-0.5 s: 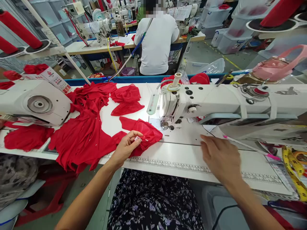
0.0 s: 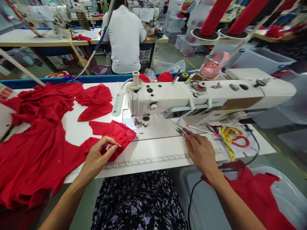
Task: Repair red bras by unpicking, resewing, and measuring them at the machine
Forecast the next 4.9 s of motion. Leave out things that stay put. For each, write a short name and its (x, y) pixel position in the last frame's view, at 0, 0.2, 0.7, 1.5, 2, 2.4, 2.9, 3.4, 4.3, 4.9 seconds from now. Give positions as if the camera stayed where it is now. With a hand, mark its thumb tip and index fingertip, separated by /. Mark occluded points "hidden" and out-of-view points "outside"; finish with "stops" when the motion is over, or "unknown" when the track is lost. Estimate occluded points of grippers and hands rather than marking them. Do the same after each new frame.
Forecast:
pink-handled thread snips: (185, 133) (186, 133) (132, 149) (123, 149) (126, 151) (138, 149) (135, 149) (136, 150) (139, 141) (142, 146)
left hand: (118, 145)/(116, 146) (119, 144)/(116, 140) (118, 145)/(119, 139) (121, 146)/(121, 137) (122, 145)/(120, 137) (122, 146)/(119, 137) (124, 149)/(123, 138) (125, 150)/(124, 138) (126, 152)/(125, 141) (124, 148)/(122, 139)
right hand: (187, 140)/(185, 135) (185, 137)/(184, 132) (134, 151)/(140, 158) (123, 149)/(133, 156) (129, 152)/(122, 148) (131, 146)/(131, 147) (130, 148)/(132, 150) (128, 151)/(129, 148) (131, 148)/(133, 146) (131, 147)/(132, 151)

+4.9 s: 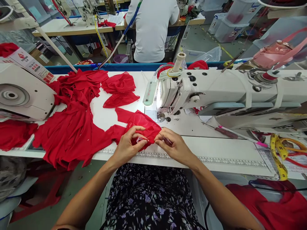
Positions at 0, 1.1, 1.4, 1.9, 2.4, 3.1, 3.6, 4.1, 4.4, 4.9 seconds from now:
red lace bra with keyhole: (143, 127) (124, 120) (136, 141) (151, 137) (152, 139) (154, 140) (154, 138) stops
pink-handled thread snips: (167, 141) (195, 133) stops
left hand: (148, 140)/(145, 130) (119, 113)/(122, 108) (131, 148)/(129, 130) (131, 123)/(131, 112) (151, 160)/(152, 147) (150, 154)/(150, 148) (148, 149)/(153, 143) (149, 157)/(150, 147) (150, 157)/(150, 145) (151, 153)/(151, 142)
right hand: (156, 140)/(156, 143) (162, 148)/(158, 144) (150, 153)/(145, 151) (187, 132)/(184, 125) (168, 147)/(160, 143) (157, 149)/(155, 148) (158, 150)/(155, 148) (153, 146)/(150, 140) stops

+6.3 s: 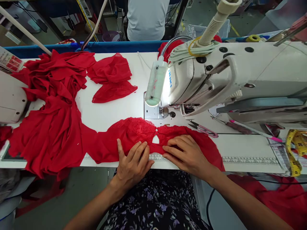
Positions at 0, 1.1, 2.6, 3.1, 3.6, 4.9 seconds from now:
red lace bra with keyhole: (156, 138) (153, 139) (157, 141) (158, 143) stops
left hand: (153, 158)/(151, 147) (135, 170)/(137, 160) (156, 170)/(155, 154) (154, 161)/(156, 153) (152, 147)/(145, 125) (156, 145)/(150, 146)
right hand: (166, 154)/(164, 149) (153, 159)/(149, 152) (171, 160)/(169, 151) (175, 165)/(168, 156) (166, 144)/(170, 132) (161, 144)/(169, 149)

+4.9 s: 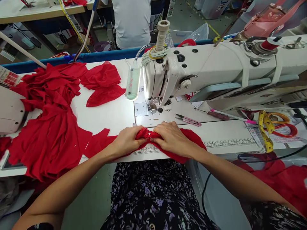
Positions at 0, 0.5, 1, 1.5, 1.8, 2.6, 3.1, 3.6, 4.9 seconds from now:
yellow and white measuring tape: (266, 128) (266, 128) (266, 128) (266, 128) (266, 128) (266, 128) (254, 153) (250, 195) (254, 137)
left hand: (146, 137)/(141, 138) (144, 142)/(150, 140) (143, 145)/(141, 127) (143, 142)/(141, 125) (143, 152)/(143, 137) (167, 189)/(177, 191) (190, 194)/(197, 183) (164, 203)/(159, 207) (143, 148)/(145, 141)
right hand: (151, 136)/(159, 140) (155, 141)/(150, 133) (154, 145)/(151, 128) (155, 144)/(151, 126) (166, 182)/(157, 175) unknown

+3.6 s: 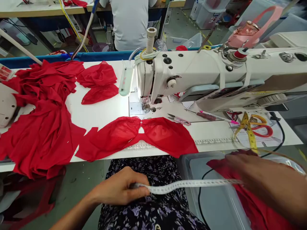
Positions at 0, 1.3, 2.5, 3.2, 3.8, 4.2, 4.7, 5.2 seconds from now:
yellow and white measuring tape: (225, 181) (231, 133) (225, 125) (222, 123) stops
left hand: (152, 193)/(147, 198) (135, 144)/(137, 137) (137, 144)/(140, 134) stops

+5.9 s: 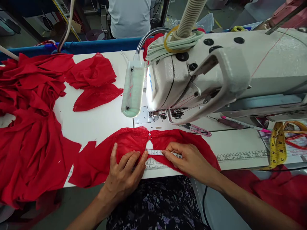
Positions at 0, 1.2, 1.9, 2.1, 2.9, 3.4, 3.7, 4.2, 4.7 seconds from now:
red lace bra with keyhole: (149, 146) (149, 146) (149, 147) (149, 146) (149, 146) (147, 148) (144, 153) (140, 172) (160, 184)
yellow and white measuring tape: (277, 149) (278, 150) (284, 151) stops
left hand: (143, 163)/(148, 153) (143, 164)/(149, 153) (149, 167)/(152, 155) (144, 165)/(150, 155) (143, 171)/(151, 156) (127, 144)/(120, 131) (124, 146)/(123, 147) (135, 209)/(131, 188) (166, 172)/(172, 167)
right hand: (165, 150)/(173, 160) (164, 149)/(172, 159) (156, 160)/(151, 156) (158, 159)/(153, 154) (160, 161)/(154, 154) (156, 142)/(155, 137) (152, 153)/(152, 146) (164, 155)/(156, 150) (184, 179)/(178, 180)

